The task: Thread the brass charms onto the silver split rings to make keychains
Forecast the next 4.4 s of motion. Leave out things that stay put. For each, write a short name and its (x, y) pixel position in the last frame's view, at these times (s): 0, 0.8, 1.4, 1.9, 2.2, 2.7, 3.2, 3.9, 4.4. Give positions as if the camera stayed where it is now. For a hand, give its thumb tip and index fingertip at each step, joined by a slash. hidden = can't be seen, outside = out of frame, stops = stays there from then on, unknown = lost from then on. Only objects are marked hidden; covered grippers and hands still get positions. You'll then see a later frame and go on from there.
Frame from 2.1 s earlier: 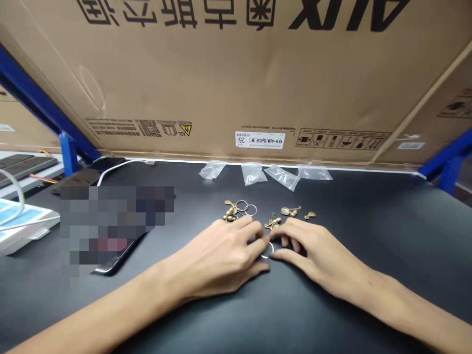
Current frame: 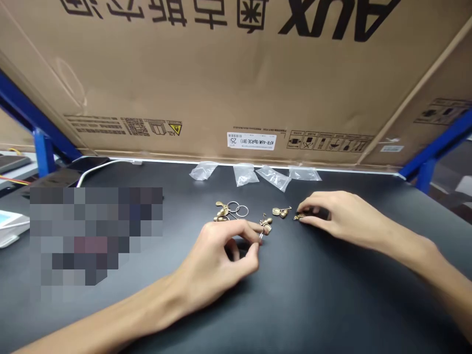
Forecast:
brass teardrop charm: (299, 215) (267, 238) hidden hidden hidden hidden hidden hidden hidden
brass gourd charm: (284, 213) (284, 213) (282, 215) (288, 229) (286, 232) (282, 232) (276, 236) (261, 245) hidden
right hand: (304, 216)/(299, 213) (274, 241)/(269, 247) (291, 217)/(286, 215) (291, 232)/(287, 225) (289, 231)/(285, 232) (286, 234)/(279, 234) (276, 241)/(277, 247) (282, 250)/(265, 254) (291, 212)/(283, 208)

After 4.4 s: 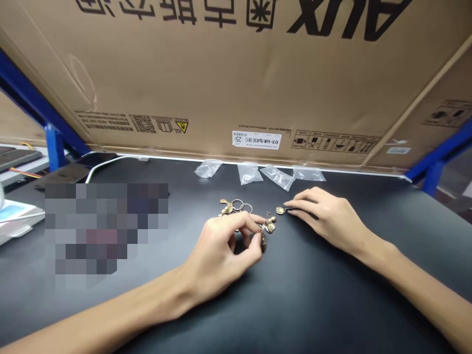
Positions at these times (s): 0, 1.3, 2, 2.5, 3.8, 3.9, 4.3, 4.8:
silver split ring: (263, 230) (271, 235) (264, 234) (267, 236) (262, 243) stops
silver split ring: (246, 208) (246, 208) (246, 208) (246, 208) (250, 210) (250, 210) (262, 212) (268, 224)
brass gourd charm: hidden hidden (260, 253) hidden (244, 253) stops
brass square charm: (280, 210) (274, 236) hidden hidden (266, 257) stops
left hand: (256, 238)/(256, 247) (259, 247)/(264, 250) (257, 231)/(264, 229) (256, 234)/(265, 233) (249, 218)/(246, 220) (247, 219)/(245, 222) (254, 217)/(256, 219) (262, 227)/(264, 234)
right hand: (296, 210)/(288, 206) (282, 233)/(277, 237) (281, 243)/(277, 243) (283, 239)/(278, 239) (281, 228)/(272, 222) (281, 227)/(273, 223) (283, 226)/(274, 217) (280, 232)/(275, 232)

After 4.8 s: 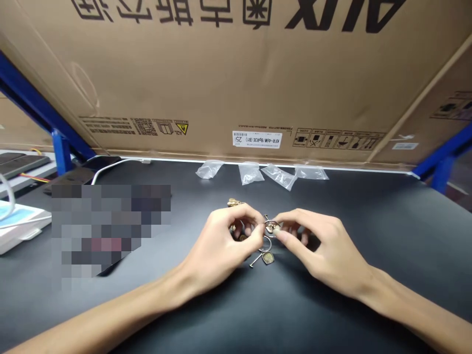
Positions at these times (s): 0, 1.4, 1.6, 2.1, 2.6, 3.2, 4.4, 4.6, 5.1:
silver split ring: (268, 225) (277, 238) (277, 238) (266, 226) (257, 215) (259, 219) (262, 223) (259, 214) (260, 219)
small cluster of brass charms: (274, 228) (273, 227) (273, 227) (271, 225) (284, 227) (282, 227) (267, 232) (283, 221) (279, 222)
left hand: (263, 228)/(264, 235) (279, 241)/(278, 256) (278, 242)/(276, 259) (263, 237)/(267, 241) (254, 223)/(256, 228) (254, 227)/(257, 233) (260, 228)/(261, 238) (259, 220)/(262, 224) (258, 229)/(264, 232)
right hand: (281, 233)/(275, 233) (279, 233)/(276, 249) (279, 233)/(277, 251) (282, 229)/(272, 219) (290, 225)/(286, 225) (292, 225)/(287, 226) (291, 240)/(277, 238) (296, 221)/(284, 218) (290, 224)/(284, 226)

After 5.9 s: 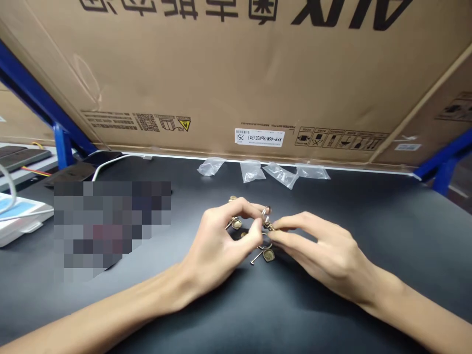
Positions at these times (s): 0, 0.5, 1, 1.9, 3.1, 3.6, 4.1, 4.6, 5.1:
silver split ring: (264, 215) (255, 203) (257, 206) (273, 228) (270, 217) (270, 225) (283, 230) (254, 196) (256, 197)
silver ring with brass charms: (242, 204) (242, 204) (242, 204) (242, 204) (242, 204) (242, 204) (242, 204) (243, 205) (252, 211)
small cluster of brass charms: (268, 226) (260, 216) (260, 218) hidden (278, 219) (277, 221) (273, 227) (258, 202) (264, 201)
left hand: (261, 223)/(264, 227) (257, 205)/(254, 213) (259, 207)/(255, 217) (265, 241)/(269, 245) (269, 221)/(271, 231) (265, 224)/(268, 232) (260, 218)/(274, 209) (238, 204)/(245, 202) (245, 213)/(257, 207)
right hand: (287, 241)/(274, 237) (286, 234)/(275, 231) (283, 233)/(277, 231) (284, 233)/(279, 237) (288, 230)/(283, 221) (294, 228)/(277, 219) (291, 225)/(277, 223) (283, 244)/(267, 214) (281, 230)/(267, 207)

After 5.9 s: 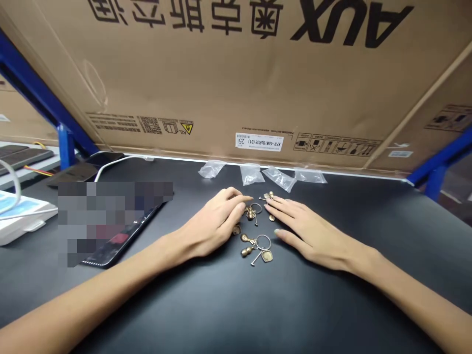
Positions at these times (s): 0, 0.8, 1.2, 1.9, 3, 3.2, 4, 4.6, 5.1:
silver split ring: (271, 204) (290, 236) stops
silver ring with brass charms: (232, 223) (232, 223) (232, 223) (232, 223) (234, 223) (233, 219) (269, 224) (273, 226) (279, 229)
small cluster of brass charms: (271, 211) (279, 232) stops
left hand: (243, 205)/(255, 202) (222, 186)/(204, 199) (223, 187)/(206, 200) (223, 188)/(207, 202) (225, 216)/(223, 222) (227, 209)/(227, 213) (269, 223)/(264, 228) (275, 229)/(277, 235) (262, 238)/(278, 241)
right hand: (280, 236)/(267, 208) (300, 205)/(316, 223) (300, 207)/(312, 226) (298, 208)/(318, 224) (298, 209)/(320, 222) (298, 210)/(319, 223) (272, 241)/(265, 231) (279, 234)/(270, 238) (284, 236)/(275, 236)

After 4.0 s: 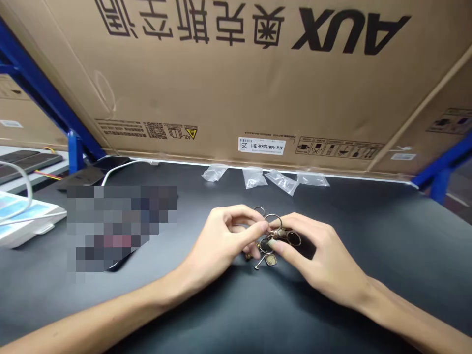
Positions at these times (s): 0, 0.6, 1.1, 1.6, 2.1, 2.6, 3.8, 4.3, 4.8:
silver ring with brass charms: (273, 226) (277, 228) (282, 231) (283, 234) (278, 234) (281, 238) (301, 221) (304, 218) (297, 229)
left hand: (273, 225)/(267, 231) (279, 231)/(281, 237) (266, 240)/(282, 244) (262, 243)/(278, 247) (264, 238)/(265, 242) (262, 240)/(267, 237) (239, 212)/(256, 212) unknown
right hand: (275, 244)/(269, 234) (282, 237)/(274, 241) (287, 238)/(278, 239) (287, 241)/(280, 245) (277, 245)/(282, 266) (285, 245)/(281, 270) (300, 218)/(305, 234) (305, 219)/(300, 210) (291, 243)/(299, 242)

